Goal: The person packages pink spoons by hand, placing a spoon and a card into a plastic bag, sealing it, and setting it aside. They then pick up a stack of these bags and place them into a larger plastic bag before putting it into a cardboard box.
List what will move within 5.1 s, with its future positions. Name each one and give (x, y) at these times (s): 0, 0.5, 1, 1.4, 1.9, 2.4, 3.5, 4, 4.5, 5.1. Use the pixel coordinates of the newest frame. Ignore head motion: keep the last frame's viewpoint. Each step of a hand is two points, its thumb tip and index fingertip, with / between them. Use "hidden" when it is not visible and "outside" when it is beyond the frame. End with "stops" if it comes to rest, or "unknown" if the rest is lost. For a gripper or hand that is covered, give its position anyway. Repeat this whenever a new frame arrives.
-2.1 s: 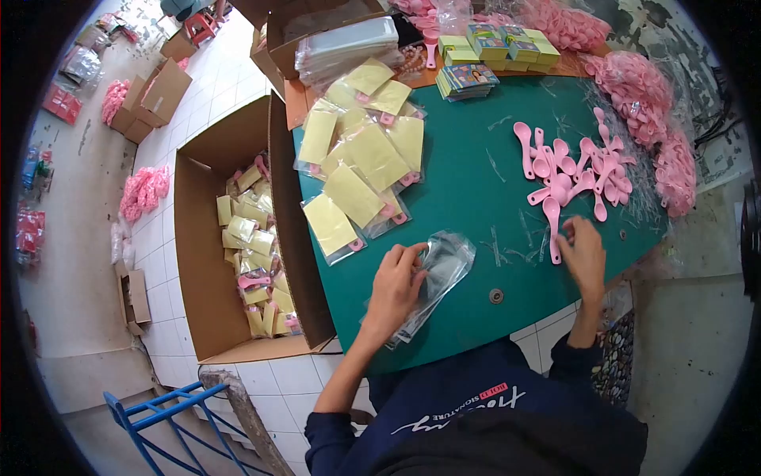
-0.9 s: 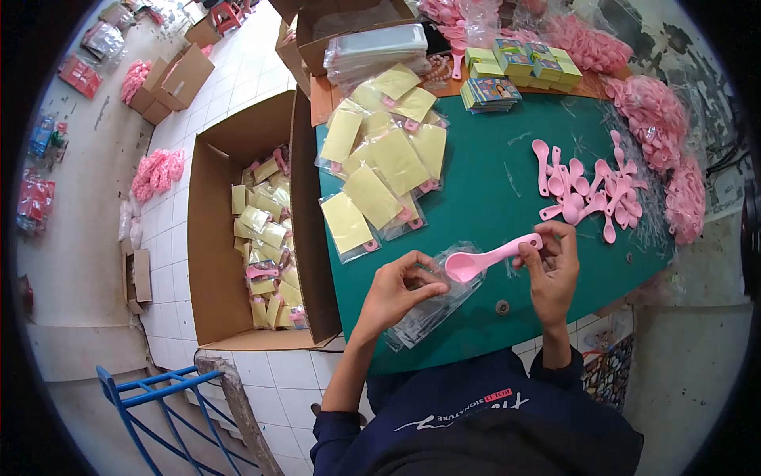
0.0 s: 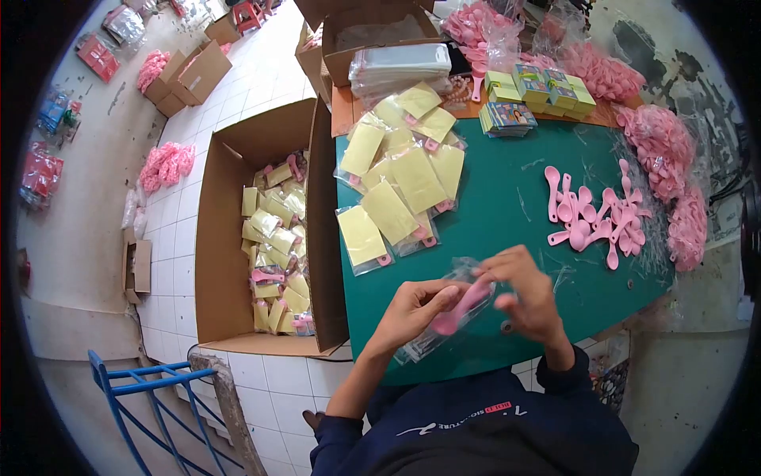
pink plastic spoon: (463, 306) (441, 299) (449, 304) (428, 306) (445, 326) (447, 330) (454, 313) (455, 315) (450, 327) (456, 324)
clear plastic bag: (452, 314) (443, 301) (447, 304) (434, 308) (449, 317) (452, 320) (439, 297) (439, 297) (438, 307) (439, 306)
picture card with yellow back: (510, 114) (510, 114) (515, 113) (495, 204) (471, 308) (445, 325) (431, 291) stops
left hand: (454, 289)/(470, 287) (436, 276)/(453, 270) (449, 273)/(465, 273) (430, 271)/(447, 273) (456, 301)/(463, 284) (420, 327)/(409, 278) (433, 351)/(416, 316) (431, 349)/(410, 316) (428, 339)/(408, 304) (427, 359)/(428, 330)
right hand: (486, 307)/(489, 278) (522, 117)/(532, 121) (530, 112)/(536, 110) (522, 196)/(516, 180) (489, 303)/(493, 289) (476, 318)/(483, 313) (454, 357)/(452, 349) (447, 362)/(447, 352) (508, 350)/(507, 339) (465, 332)/(466, 327)

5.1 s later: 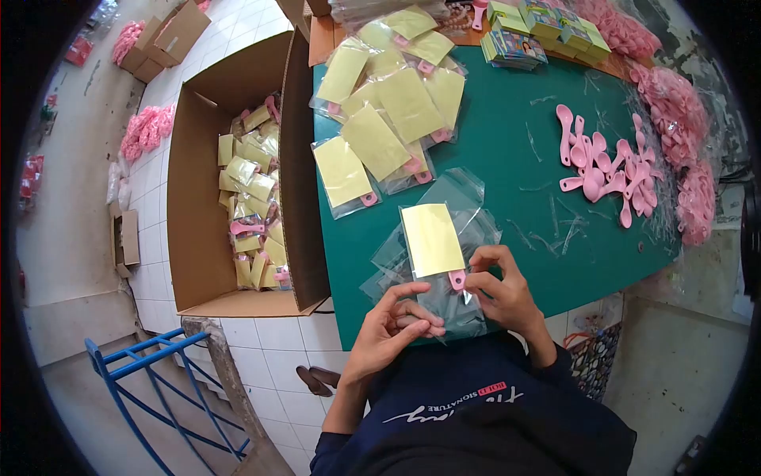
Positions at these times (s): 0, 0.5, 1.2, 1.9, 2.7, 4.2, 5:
pink plastic spoon: (457, 278) (455, 281) (456, 286) (454, 281) (456, 283) (447, 147) (447, 147)
clear plastic bag: (436, 256) (435, 257) (432, 253) (429, 247) (435, 249) (418, 110) (418, 110)
picture card with yellow back: (433, 239) (431, 244) (431, 247) (428, 242) (435, 243) (417, 107) (417, 107)
pink plastic spoon: (565, 132) (565, 132) (565, 132) (565, 132) (565, 132) (566, 128) (553, 156)
clear plastic bag: hidden hidden hidden hidden hidden (440, 240) (439, 265)
left hand: (422, 321)/(423, 285) (420, 307)/(424, 290) (430, 302)/(423, 297) (429, 289)/(423, 284) (427, 275)/(423, 273) (396, 128)/(365, 104) (446, 240)/(437, 226)
right hand: (467, 287)/(468, 282) (467, 300)/(470, 290) (462, 283)/(465, 277) (461, 275)/(458, 254) (460, 280)/(459, 252) (560, 139)/(566, 135) (572, 163)/(574, 155)

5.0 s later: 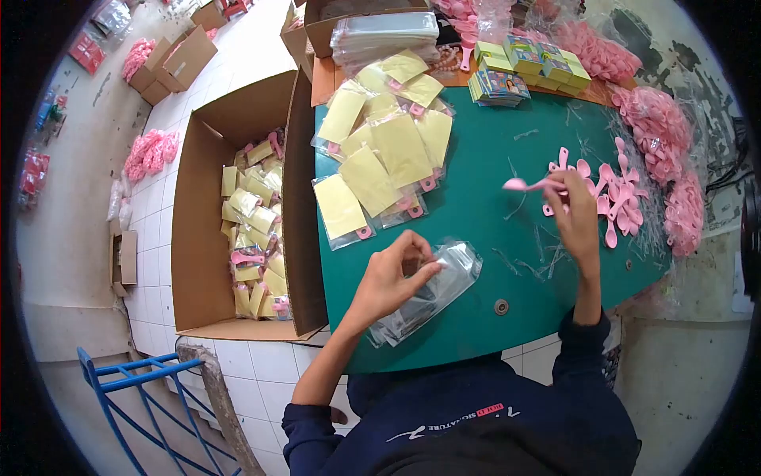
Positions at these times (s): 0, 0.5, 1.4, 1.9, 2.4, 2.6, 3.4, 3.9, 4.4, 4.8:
pink plastic spoon: (534, 186) (501, 233) (495, 256) (499, 252) (497, 259) (490, 266) (438, 331) (391, 334) (405, 312) (426, 321)
clear plastic bag: (428, 289) (425, 293) (442, 310) (443, 309) (447, 300) (449, 299) (438, 331) (386, 316) (413, 305) (434, 310)
picture card with yellow back: (502, 84) (502, 84) (502, 84) (502, 84) (502, 84) (502, 84) (502, 84) (502, 81) (453, 271) (441, 292)
left hand: (435, 267)/(427, 255) (448, 267)/(437, 242) (457, 284)/(463, 287) (454, 287)/(463, 283) (445, 276)/(455, 280) (445, 276)/(456, 276) (398, 300)/(428, 301) (359, 299)/(388, 300) (402, 278)/(417, 270) (442, 301)/(416, 235)
right hand: (550, 190)/(552, 183) (524, 224)/(528, 210) (516, 253)/(522, 238) (520, 250)/(525, 233) (517, 257)/(523, 240) (507, 263)/(512, 244) (550, 99)/(558, 106) (520, 85)/(519, 81) (500, 258)/(482, 243) (457, 301)/(454, 291)

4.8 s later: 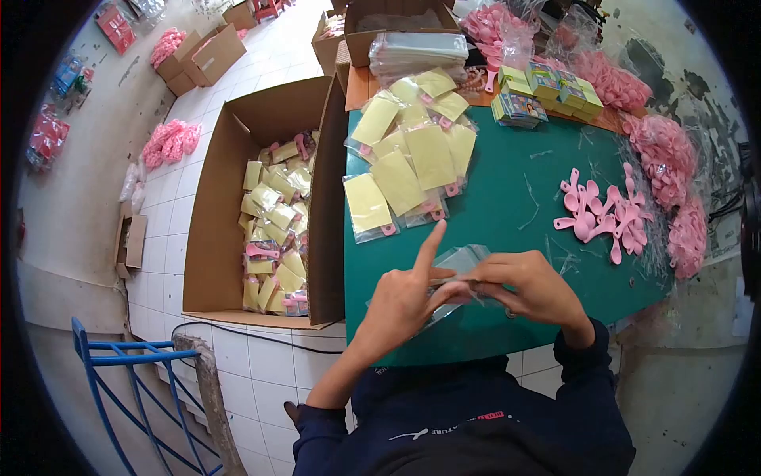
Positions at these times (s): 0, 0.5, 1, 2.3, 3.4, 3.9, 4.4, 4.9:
pink plastic spoon: (454, 296) (457, 335) (450, 291) (451, 303) (464, 310) (465, 307) (460, 306) (458, 309)
clear plastic bag: (458, 293) (459, 323) (435, 274) (434, 280) (444, 290) (437, 286) (432, 285) (429, 285)
picture card with yellow back: (461, 283) (455, 319) (432, 260) (432, 270) (441, 278) (435, 281) (430, 280) (428, 280)
left hand: (463, 290)/(444, 228) (423, 333)/(407, 281) (429, 326)/(409, 290) (424, 325)/(414, 289) (430, 332)/(427, 312) (439, 327)/(435, 322) (431, 321)/(415, 308) (433, 329)/(423, 311)
right hand: (478, 289)/(476, 279) (484, 319)/(490, 312) (460, 343)/(453, 324) (438, 347)/(440, 341) (471, 322)/(474, 315) (470, 308)/(469, 307) (463, 300)/(470, 298) (463, 303)/(456, 283)

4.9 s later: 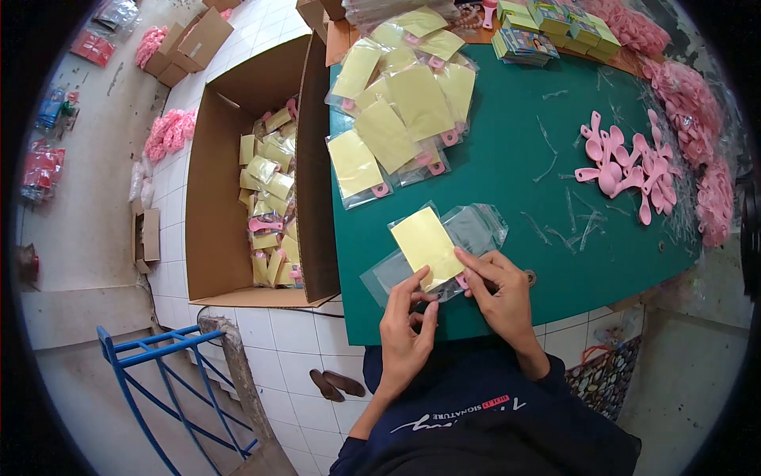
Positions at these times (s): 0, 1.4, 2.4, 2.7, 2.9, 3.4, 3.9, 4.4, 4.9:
pink plastic spoon: (463, 281) (487, 124) stops
clear plastic bag: (429, 252) (487, 157) stops
picture card with yellow back: (427, 248) (486, 159) stops
pink plastic spoon: hidden (660, 162) (531, 210) (521, 225) (522, 231) (534, 227) (502, 271) (486, 232) (451, 326)
clear plastic bag: (434, 255) (453, 259) (440, 272) (435, 280) (438, 282) (451, 286) (463, 303) (474, 251) (439, 318)
left hand: (435, 304)/(424, 284) (453, 240)/(450, 219) (442, 249)/(434, 244) (437, 252)/(434, 235) (450, 252)/(454, 231) (467, 269)/(467, 256) (487, 269)/(494, 249) (458, 230)/(465, 219) (425, 319)/(429, 306)
right hand: (470, 273)/(460, 250) (655, 153)/(657, 149) (555, 193)/(561, 172) (542, 216)/(551, 197) (549, 216)/(558, 194) (571, 212)/(583, 193) (537, 239)/(532, 223) (644, 133)/(648, 133) (550, 44)/(557, 52)

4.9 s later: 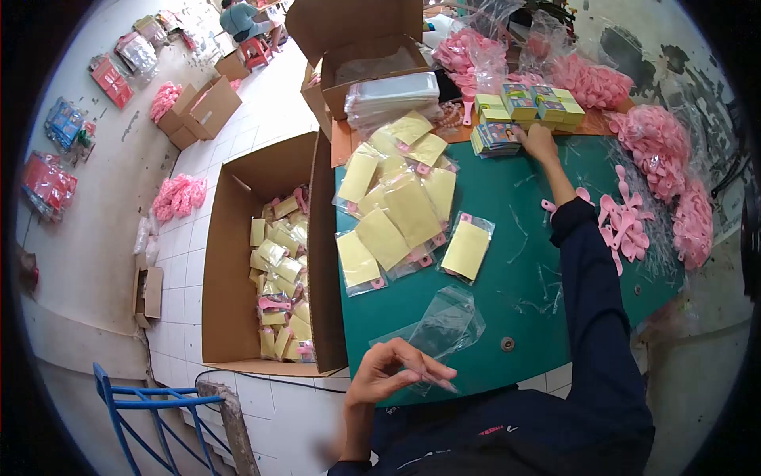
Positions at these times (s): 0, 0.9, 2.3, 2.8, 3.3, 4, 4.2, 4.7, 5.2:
pink plastic spoon: (435, 380) (428, 364) (464, 354) (461, 352) (454, 337) (445, 349) (449, 345) (450, 340) (447, 348)
clear plastic bag: (428, 377) (422, 362) (465, 347) (472, 341) (436, 324) (427, 331) stops
picture card with yellow back: (498, 136) (496, 153) (468, 338) (466, 335) (432, 309) (426, 320) stops
left hand: (416, 376)/(419, 366) (427, 328)/(445, 325) (466, 343)/(444, 283) (435, 358)/(415, 300) (443, 360)/(410, 325) (432, 385)/(401, 338) (430, 379)/(401, 337) (429, 371)/(403, 329) (425, 381)/(417, 339)
right hand: (520, 131)/(527, 136) (521, 145)/(520, 138) (478, 349)/(479, 336) (494, 337)/(505, 329) (471, 366)/(457, 346) (446, 387)/(441, 376) (445, 387)/(442, 378) (529, 345)/(532, 335) (459, 362)/(459, 351)

